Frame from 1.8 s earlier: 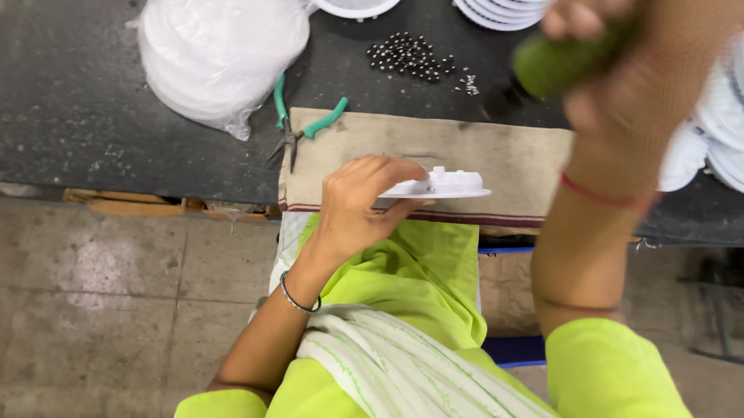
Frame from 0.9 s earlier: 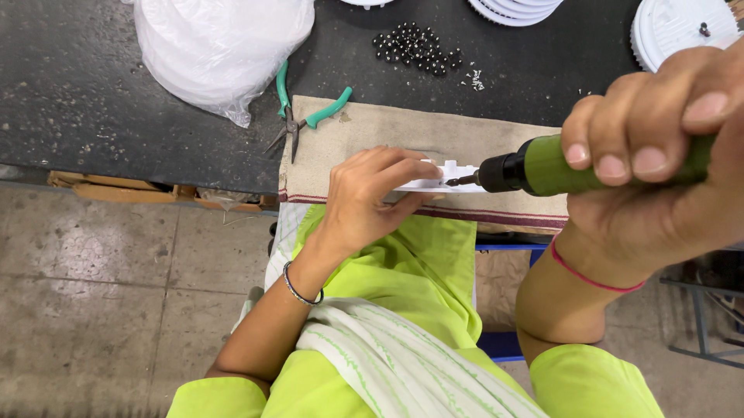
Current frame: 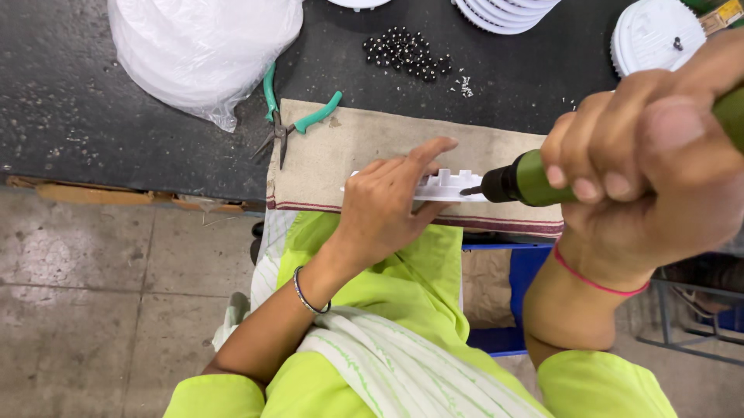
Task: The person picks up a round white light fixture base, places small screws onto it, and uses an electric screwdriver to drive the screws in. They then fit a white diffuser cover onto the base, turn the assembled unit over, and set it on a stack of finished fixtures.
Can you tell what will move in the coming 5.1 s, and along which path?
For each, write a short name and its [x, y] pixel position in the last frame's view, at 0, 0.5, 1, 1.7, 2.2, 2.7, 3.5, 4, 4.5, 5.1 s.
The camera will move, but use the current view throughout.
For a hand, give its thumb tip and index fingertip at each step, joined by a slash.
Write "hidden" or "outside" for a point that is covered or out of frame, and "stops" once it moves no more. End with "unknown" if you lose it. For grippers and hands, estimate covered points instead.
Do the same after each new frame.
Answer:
green electric screwdriver: [587, 168] [650, 127] [595, 46] outside stops
round white ribbed light fixture: [421, 188] [430, 200] [403, 166] [448, 213] outside [731, 111] [724, 108] [733, 106] outside outside
left hand: [447, 197]/[447, 136] [433, 213]/[442, 176] [352, 144]/[352, 126] [442, 242]/[482, 240] [402, 222]/[420, 169] [368, 207]/[374, 159] [365, 208]/[370, 161] [353, 208]/[356, 163] [351, 197]/[352, 157] [371, 178]/[371, 159]
right hand: [682, 108]/[666, 132] [638, 46]/[626, 71] outside/[553, 1] [500, 189]/[468, 186] outside outside outside outside outside outside

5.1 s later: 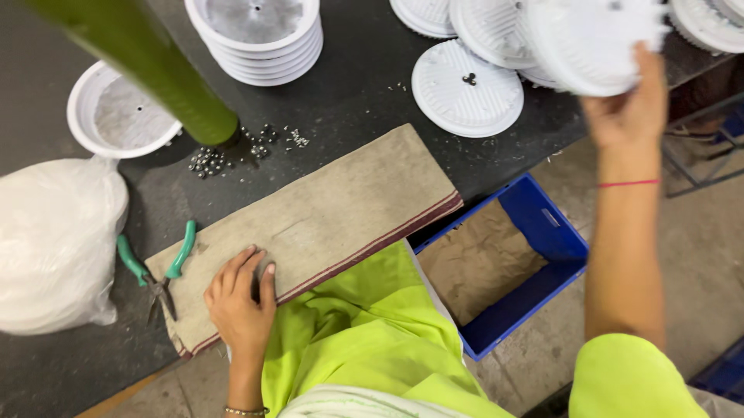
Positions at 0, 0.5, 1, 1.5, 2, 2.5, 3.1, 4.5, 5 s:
round white ribbed light fixture: [593, 33] [395, 33] [365, 32] [343, 22] [349, 27] [350, 27] [364, 37] [333, 25] [333, 25]
white housing with gray interior: [123, 109] [123, 109] [123, 109] [123, 109] [123, 109] [123, 109] [123, 109] outside outside
left hand: [271, 270]/[259, 255] [268, 273]/[261, 260] [262, 270]/[255, 256] [264, 269]/[257, 256] [262, 271]/[256, 257] [263, 270]/[257, 256] [264, 270]/[257, 259] [145, 24]/[145, 12] [200, 25]/outside
right hand: [641, 48]/[630, 31] [419, 31]/[447, 24] [387, 29]/[413, 22] [363, 19]/[386, 20] [367, 20]/[388, 30] [372, 22]/[399, 29] [365, 23]/outside [306, 162]/[305, 161] [308, 164]/[307, 164]

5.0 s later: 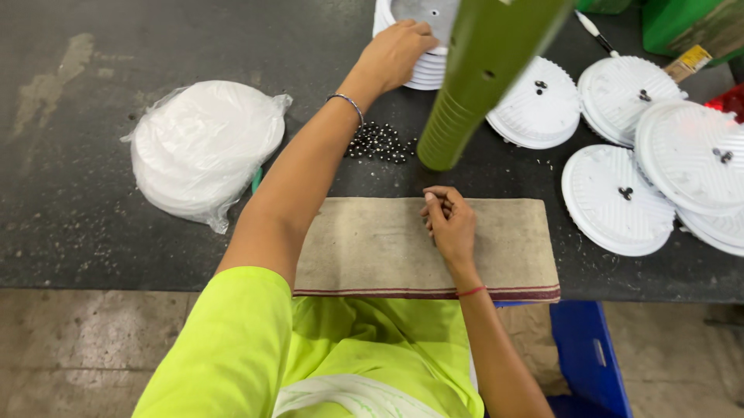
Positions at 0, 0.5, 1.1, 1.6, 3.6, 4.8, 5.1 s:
green electric screwdriver: [486, 72] [486, 72] [486, 72] [486, 72] hidden [439, 166] [431, 157]
white housing with gray interior: [423, 19] [370, 46] [370, 46] [370, 46] hidden hidden hidden
left hand: [413, 47]/[437, 33] [383, 48]/[383, 47] [326, 71]/[326, 62] [239, 84]/[227, 81] [333, 228]/[337, 224] [389, 283]/[331, 215] [380, 298]/[325, 211]

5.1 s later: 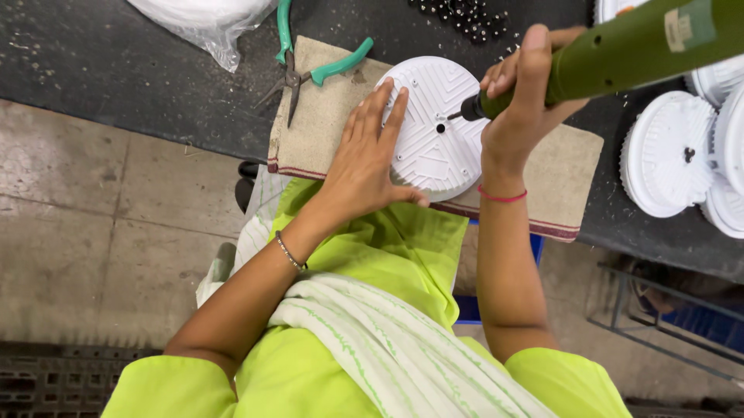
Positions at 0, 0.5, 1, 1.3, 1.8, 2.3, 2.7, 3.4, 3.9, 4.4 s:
green electric screwdriver: [604, 60] [606, 69] [613, 37] [610, 41] [603, 42] [604, 22] [633, 25] [659, 132] [651, 147] [641, 141]
left hand: [423, 201]/[398, 87] [418, 197]/[400, 87] [419, 203]/[397, 91] [419, 203]/[396, 90] [420, 194]/[401, 79] [422, 196]/[404, 84] [419, 199]/[405, 91] [370, 30]/[372, 12] [405, 3]/outside [441, 120]/[445, 113]
right hand: [538, 37]/[538, 47] [527, 43]/[520, 60] [547, 25]/[535, 46] [542, 24]/[532, 44] [519, 9]/[519, 28] [522, 13]/[524, 28] [568, 19]/[567, 33] [622, 126]/[619, 142] [615, 145]/[609, 160] [606, 140]/[606, 153]

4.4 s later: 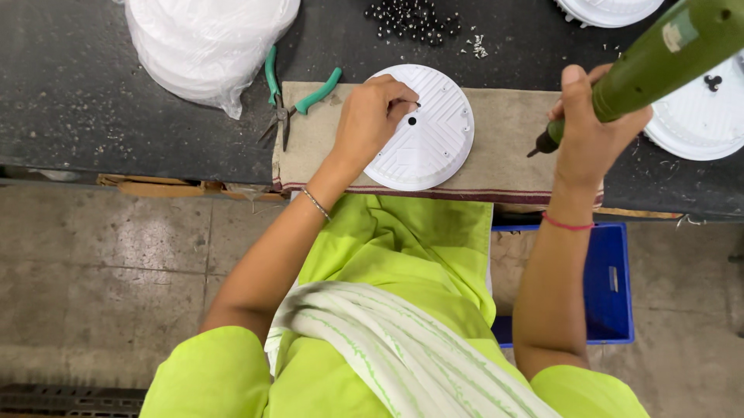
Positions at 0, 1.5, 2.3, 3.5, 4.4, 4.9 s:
green electric screwdriver: [645, 72] outside outside outside [629, 44] [624, 53]
round white ribbed light fixture: [413, 128] [406, 122] [401, 120] [398, 115] [408, 122] [408, 122]
left hand: [410, 107]/[411, 99] [383, 132]/[407, 101] [384, 130]/[399, 97] [384, 123]/[397, 95] [409, 99]/[407, 100] [409, 109]/[412, 102]
right hand: [572, 72]/[580, 86] outside/[449, 14] outside/[441, 15] outside [562, 31]/[565, 46] [559, 40]/[561, 60]

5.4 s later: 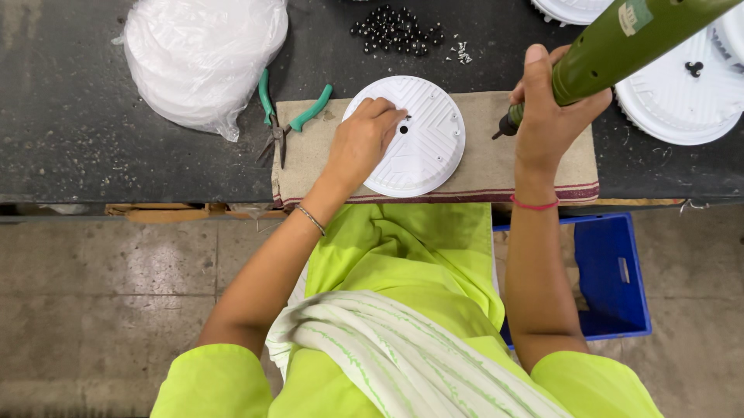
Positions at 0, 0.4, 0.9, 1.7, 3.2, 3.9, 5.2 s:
green electric screwdriver: [604, 56] [598, 40] [489, 6] [470, 9] outside outside outside
small black screw piece: [408, 117] [407, 116] [402, 115] [396, 113] [399, 118] [399, 116] [395, 107]
left hand: [396, 127]/[404, 112] [380, 142]/[402, 114] [374, 146]/[397, 111] [375, 144]/[391, 109] [375, 146]/[393, 114] [380, 142]/[389, 107] [374, 127]/[347, 74]
right hand: [536, 48]/[538, 69] [524, 38]/[526, 59] [425, 10]/[431, 29] [412, 12]/[419, 30] [415, 15]/[423, 31] [417, 10]/[427, 20] [405, 14]/[420, 14]

